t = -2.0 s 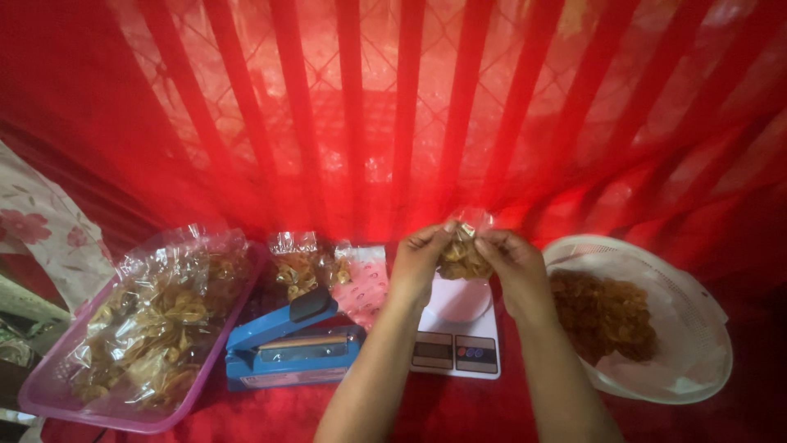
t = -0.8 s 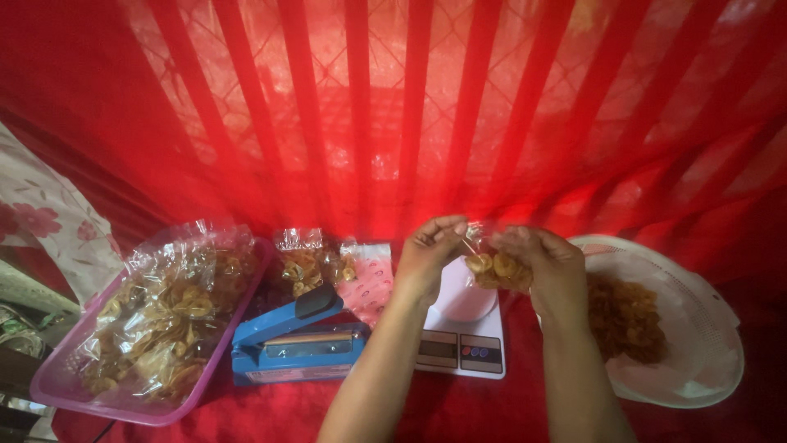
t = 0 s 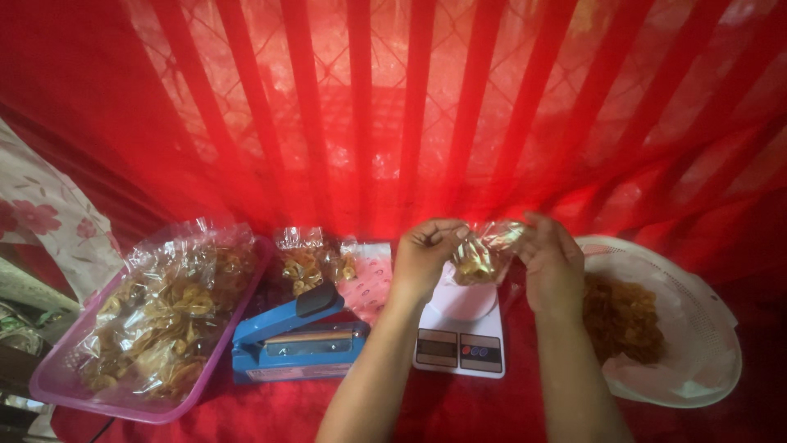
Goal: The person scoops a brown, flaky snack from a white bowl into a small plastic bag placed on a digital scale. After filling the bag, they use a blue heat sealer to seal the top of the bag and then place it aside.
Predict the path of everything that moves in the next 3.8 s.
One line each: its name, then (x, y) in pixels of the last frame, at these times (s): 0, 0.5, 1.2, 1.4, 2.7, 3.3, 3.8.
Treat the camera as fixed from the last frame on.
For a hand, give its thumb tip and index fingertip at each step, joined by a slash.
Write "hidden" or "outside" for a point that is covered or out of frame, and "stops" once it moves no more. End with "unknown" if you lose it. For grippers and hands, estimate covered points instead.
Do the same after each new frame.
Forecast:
small clear bag filled with chips: (486, 253) (462, 263) (361, 307) (312, 349) (304, 354) (300, 350) (301, 342)
blue heat sealer: (299, 342) (299, 342) (299, 342) (299, 342) (299, 342) (291, 358) (298, 362)
left hand: (462, 231)/(464, 225) (449, 238)/(452, 231) (357, 408)/(352, 383) (298, 405)/(291, 379) (294, 379)/(288, 364) stops
right hand: (543, 223)/(525, 216) (497, 243)/(481, 235) (370, 296)/(358, 295) (322, 350)/(308, 343) (330, 379)/(304, 347) (313, 340)/(292, 327) (335, 354)/(320, 338)

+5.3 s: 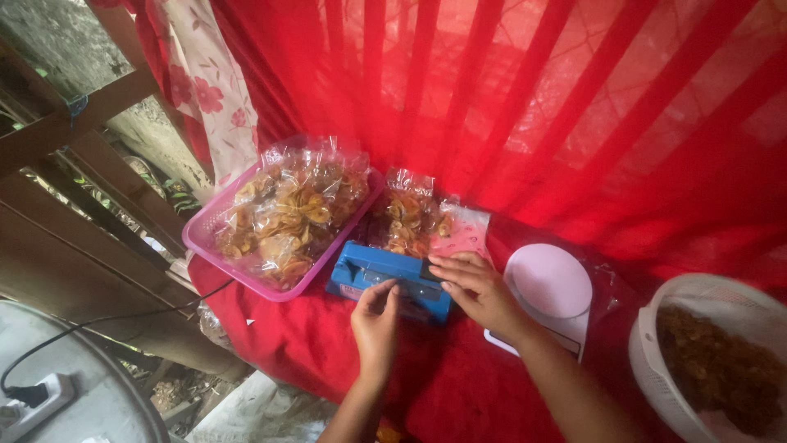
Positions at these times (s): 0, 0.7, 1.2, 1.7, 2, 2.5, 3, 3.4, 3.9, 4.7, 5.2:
small clear bag filled with chips: (403, 263) (402, 271) (403, 265) (405, 262) (403, 257) (404, 258) (404, 257) (409, 274) (480, 287) (522, 288) (520, 284)
left hand: (395, 289)/(397, 283) (398, 290)/(400, 283) (398, 288)/(399, 282) (388, 291)/(394, 294) (394, 284)/(403, 293) (398, 284)/(407, 291) (399, 283)/(406, 291) (401, 280)/(405, 285) (481, 276)/(488, 283) (531, 274)/(537, 278) (505, 292)/(485, 262)
right hand: (444, 289)/(431, 270) (433, 263)/(415, 249) (439, 284)/(424, 265) (442, 288)/(431, 271) (442, 288)/(432, 272) (442, 288)/(433, 272) (443, 285)/(434, 269) (435, 262)/(426, 243) (486, 309)/(492, 260) (536, 290)/(533, 292) (533, 267)/(524, 276)

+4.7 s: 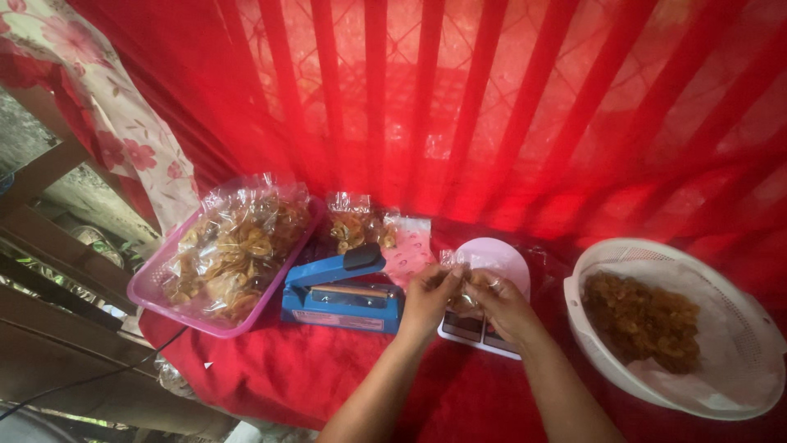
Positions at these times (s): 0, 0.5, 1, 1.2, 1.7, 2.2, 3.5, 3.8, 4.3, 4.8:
small clear bag filled with chips: (467, 287) (468, 283) (395, 244) stops
small clear plastic bag: hidden hidden (414, 272) (417, 268) (445, 261) (540, 231) (561, 242) (565, 243) (564, 253) (559, 256)
left hand: (458, 271)/(466, 274) (434, 292)/(412, 268) (390, 317)/(390, 296) (403, 302)/(406, 283) (434, 272)/(441, 258) (468, 213)/(499, 224) (538, 247)/(547, 246) (544, 246)/(560, 239) (553, 260)/(570, 243) (564, 266)/(564, 261)
right hand: (470, 286)/(468, 287) (466, 264)/(461, 275) (434, 281)/(429, 270) (439, 299)/(424, 285) (428, 281)/(419, 272) (556, 231)/(549, 229) (576, 249)/(573, 237) (684, 320)/(684, 316) (677, 336)/(681, 334) (615, 258)/(611, 257)

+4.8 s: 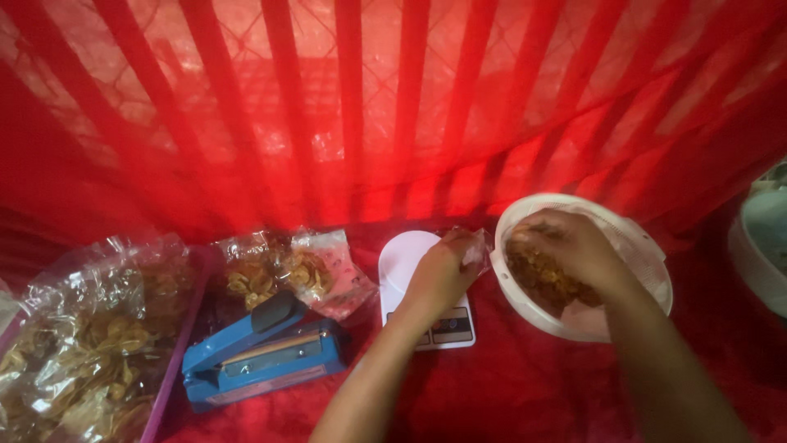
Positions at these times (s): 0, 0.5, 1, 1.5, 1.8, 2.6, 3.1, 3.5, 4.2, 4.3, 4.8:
left hand: (481, 260)/(479, 254) (482, 269)/(488, 244) (471, 253)/(477, 229) (457, 262)/(469, 233) (458, 262)/(472, 232) (466, 263)/(478, 237) (468, 264)/(479, 241) (486, 261)/(484, 248) (479, 267)/(486, 238) (476, 271)/(486, 239) (485, 266)/(490, 242)
right hand: (522, 238)/(518, 236) (492, 266)/(482, 265) (531, 261)/(528, 261) (574, 243)/(568, 241) (553, 256)/(548, 254) (566, 242)/(559, 238) (552, 253)/(547, 250) (532, 247)/(520, 243) (542, 268)/(537, 266) stops

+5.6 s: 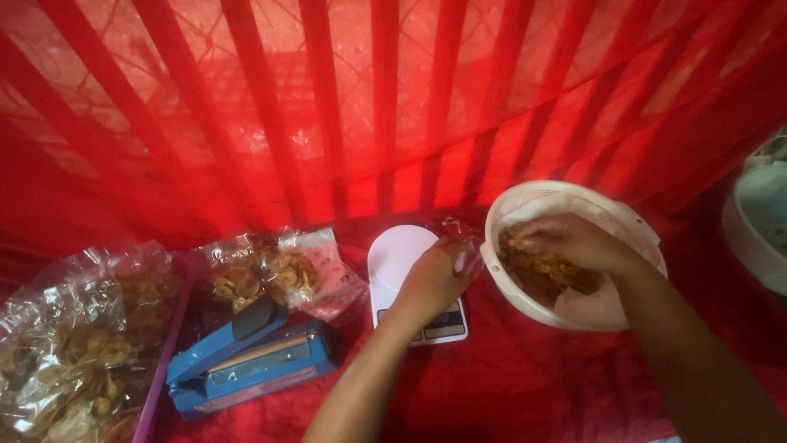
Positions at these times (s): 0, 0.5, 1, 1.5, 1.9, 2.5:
left hand: (478, 264)/(475, 247) (470, 256)/(469, 237) (468, 259)/(469, 230) (462, 265)/(466, 231) (467, 263)/(467, 238) (471, 271)/(470, 242)
right hand: (527, 244)/(518, 243) (528, 233)/(520, 229) (556, 250)/(553, 247) (543, 251)/(541, 250) (559, 240)/(555, 241) (541, 247)/(539, 247)

